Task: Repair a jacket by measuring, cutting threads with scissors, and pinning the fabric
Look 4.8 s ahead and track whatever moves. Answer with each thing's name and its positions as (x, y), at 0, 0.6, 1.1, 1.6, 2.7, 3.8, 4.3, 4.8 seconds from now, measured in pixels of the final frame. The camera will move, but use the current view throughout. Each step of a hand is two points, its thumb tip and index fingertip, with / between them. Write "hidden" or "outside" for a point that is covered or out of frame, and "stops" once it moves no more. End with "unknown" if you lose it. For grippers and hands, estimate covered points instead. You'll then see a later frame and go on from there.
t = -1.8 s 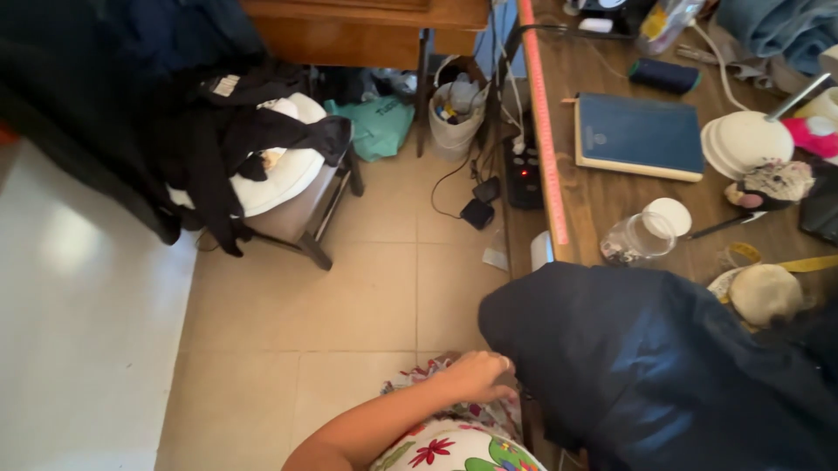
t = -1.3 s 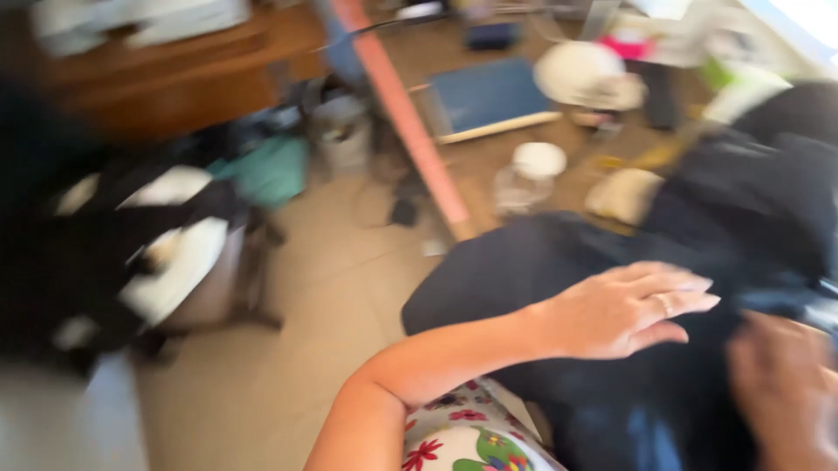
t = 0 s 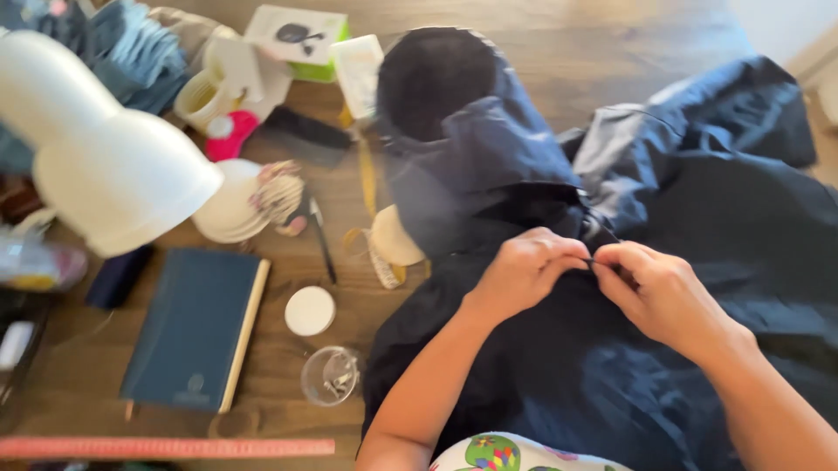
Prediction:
navy blue hooded jacket: (615, 268) (562, 256) (586, 239) (595, 208) (573, 206) (567, 206) (555, 203) (589, 237)
clear rectangular plastic box: (360, 75) (360, 75) (360, 75) (356, 74) (364, 164) (370, 169) (363, 168) (363, 168)
left hand: (577, 256)/(582, 250) (582, 252)/(585, 247) (589, 274)/(595, 269) (590, 290)/(594, 278) (582, 301)/(587, 288) (584, 290)/(574, 283) (586, 290)/(579, 284) (594, 287)/(580, 289)
right hand: (599, 272)/(597, 268) (494, 195)/(489, 178) (482, 155)/(503, 132) (338, 113)/(388, 83) (380, 193)/(371, 130) (391, 194)/(375, 127) (382, 107)/(385, 105) (477, 163)/(492, 141)

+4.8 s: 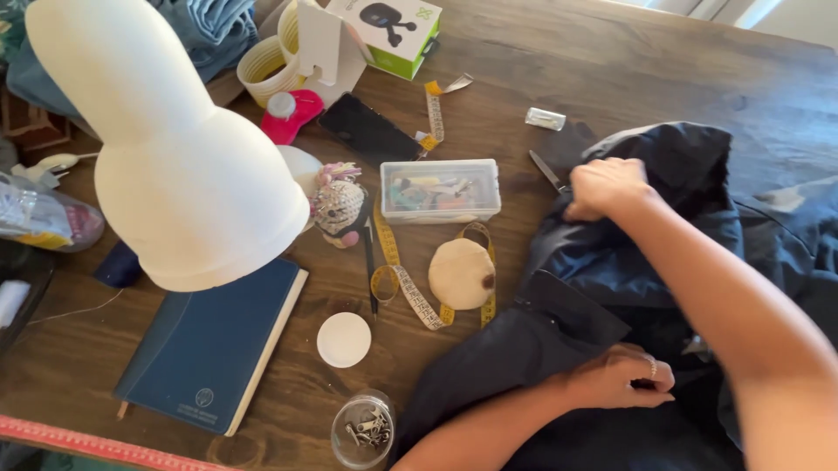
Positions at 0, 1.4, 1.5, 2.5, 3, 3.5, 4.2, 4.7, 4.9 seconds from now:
navy blue hooded jacket: (681, 340) (749, 451) (723, 449) (495, 374) (495, 374) (495, 374) (495, 374) (539, 379) (535, 380)
metal scissors: (550, 174) (741, 434) (707, 423) (462, 354) (454, 331) (451, 320) (472, 377) (483, 433) (479, 423)
left hand: (673, 397)/(655, 394) (655, 386)/(657, 368) (646, 386)/(647, 370) (92, 160)/(94, 155) (68, 158)/(59, 163) (72, 166)/(53, 167) (412, 369)/(402, 310) (449, 332)/(456, 328) (453, 341)/(455, 325)
right hand: (561, 216)/(580, 194) (712, 419)/(704, 410) (682, 408)/(675, 394) (433, 310)/(448, 328) (431, 312)/(452, 333) (432, 307)/(450, 325) (441, 324)/(445, 340) (502, 362)/(490, 364) (459, 371)/(461, 389)

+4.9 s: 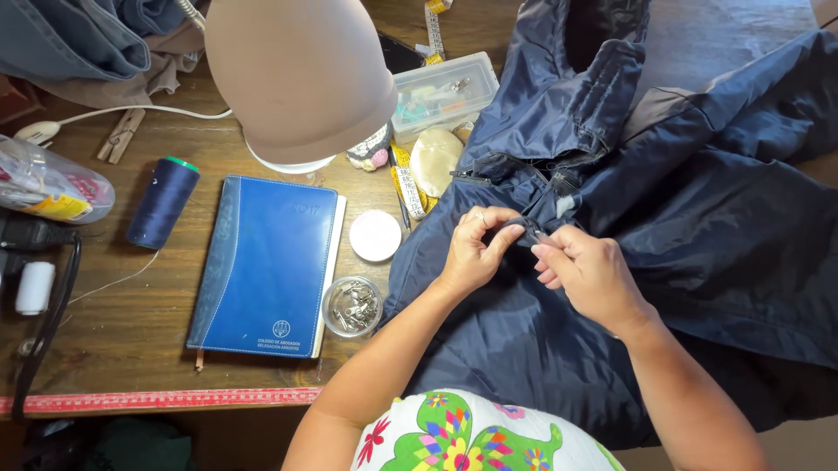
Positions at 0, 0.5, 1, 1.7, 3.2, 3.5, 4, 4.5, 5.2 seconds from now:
metal scissors: (576, 275) (608, 274) (560, 276) (547, 272) (543, 270) (542, 269) (541, 286) (549, 289) (537, 290)
left hand: (521, 226)/(520, 213) (522, 234)/(527, 225) (513, 233)/(520, 224) (502, 229)/(508, 221) (500, 233)/(510, 223) (503, 229)/(508, 219) (506, 235)/(507, 223) stops
right hand: (540, 245)/(542, 262) (542, 237)/(557, 253) (523, 239)/(529, 261) (510, 239)/(523, 247) (513, 237)/(523, 248) (510, 240)/(529, 242) (529, 240)/(515, 266) (528, 240)/(519, 268) (522, 244)/(515, 273)

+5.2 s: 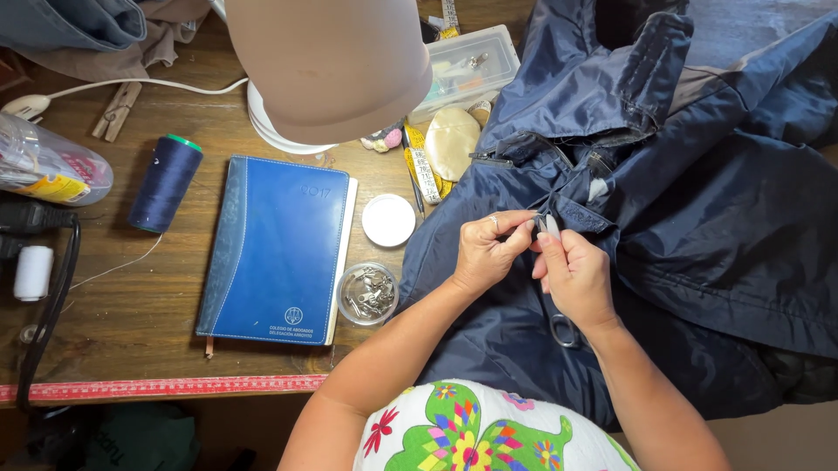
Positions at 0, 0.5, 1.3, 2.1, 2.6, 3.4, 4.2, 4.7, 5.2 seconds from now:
metal scissors: (557, 280) (567, 282) (572, 297) (568, 291) (565, 282) (585, 277) (584, 271) (584, 273) (581, 286)
left hand: (528, 224)/(535, 213) (539, 230)/(542, 223) (539, 235)/(545, 230) (551, 234)/(557, 220) (545, 233)/(550, 224) (541, 233)/(549, 221) (539, 231)/(545, 222) (543, 234)/(549, 222) (549, 237)/(554, 227)
right hand: (541, 232)/(533, 262) (549, 234)/(551, 261) (557, 229)/(551, 270) (574, 230)/(547, 266) (559, 241)/(555, 256) (553, 250)/(559, 255) (554, 245)/(561, 254) (557, 246)/(564, 263) (559, 246)/(565, 262)

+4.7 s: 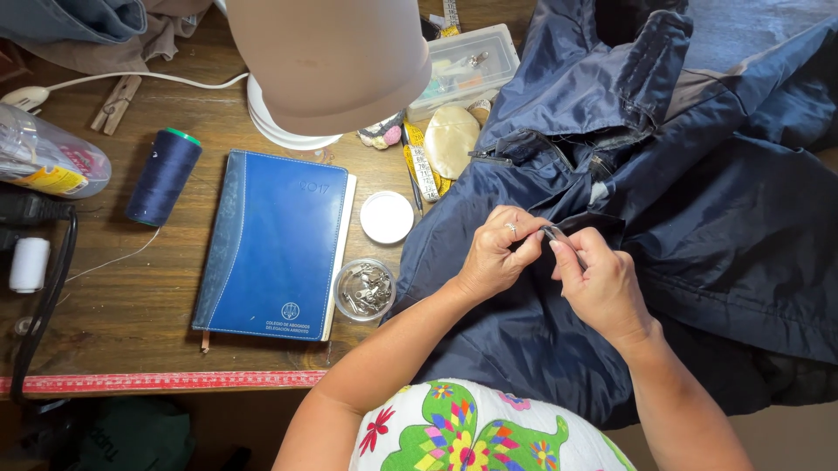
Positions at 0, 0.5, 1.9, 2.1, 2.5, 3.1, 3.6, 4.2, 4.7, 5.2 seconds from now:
metal scissors: (584, 271) (581, 284) (613, 317) (602, 307) (614, 306) (602, 287) (592, 270) hidden hidden hidden
left hand: (543, 232)/(550, 220) (549, 235)/(555, 225) (559, 248)/(574, 241) (558, 249)/(575, 241) (555, 236)/(563, 227) (539, 239)/(534, 233) (521, 238)/(525, 226) (520, 235)/(526, 229) (522, 230)/(528, 228) (518, 219)/(524, 220)
right hand: (557, 244)/(564, 261) (560, 244)/(565, 259) (588, 255)/(568, 273) (583, 255)/(564, 268) (599, 257)/(580, 261) (558, 248)/(557, 245) (538, 245)/(536, 242) (545, 232)/(543, 226) (542, 223)/(533, 225) (595, 212)/(594, 209)

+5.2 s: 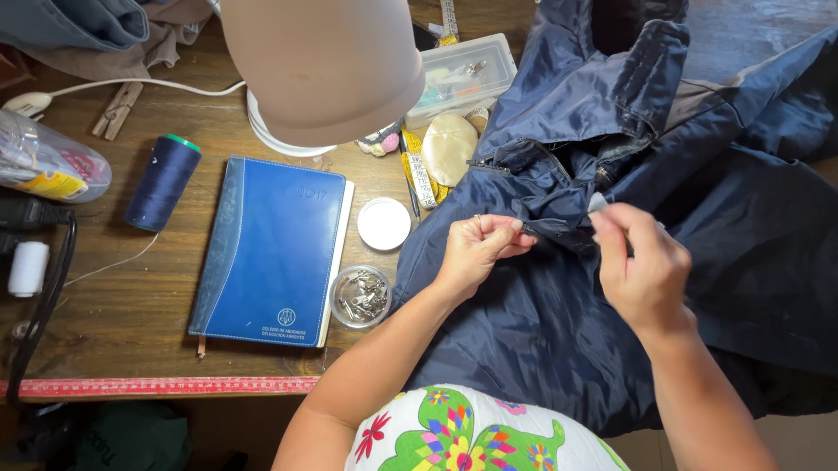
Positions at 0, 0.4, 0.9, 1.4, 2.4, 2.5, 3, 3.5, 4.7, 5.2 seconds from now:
metal scissors: hidden (603, 268) (605, 256) (597, 256) (587, 265) (589, 267) (605, 279) (573, 292) (597, 310) (605, 322)
left hand: (520, 223)/(525, 224) (528, 220)/(532, 219) (531, 210)/(530, 213) (519, 207)/(522, 200) (530, 219)/(534, 213) (530, 220)/(536, 214) (534, 225)/(543, 223) (551, 234)/(558, 234) (558, 253)/(564, 244) (563, 260)/(569, 250)
right hand: (596, 217)/(596, 214) (552, 235)/(563, 234) (548, 223)/(559, 225) (544, 221)/(556, 221) (548, 234)/(552, 236) (549, 238)/(555, 238) (553, 247)/(560, 244) (566, 248)/(555, 261) (583, 262)/(572, 263) (582, 265)/(579, 267)

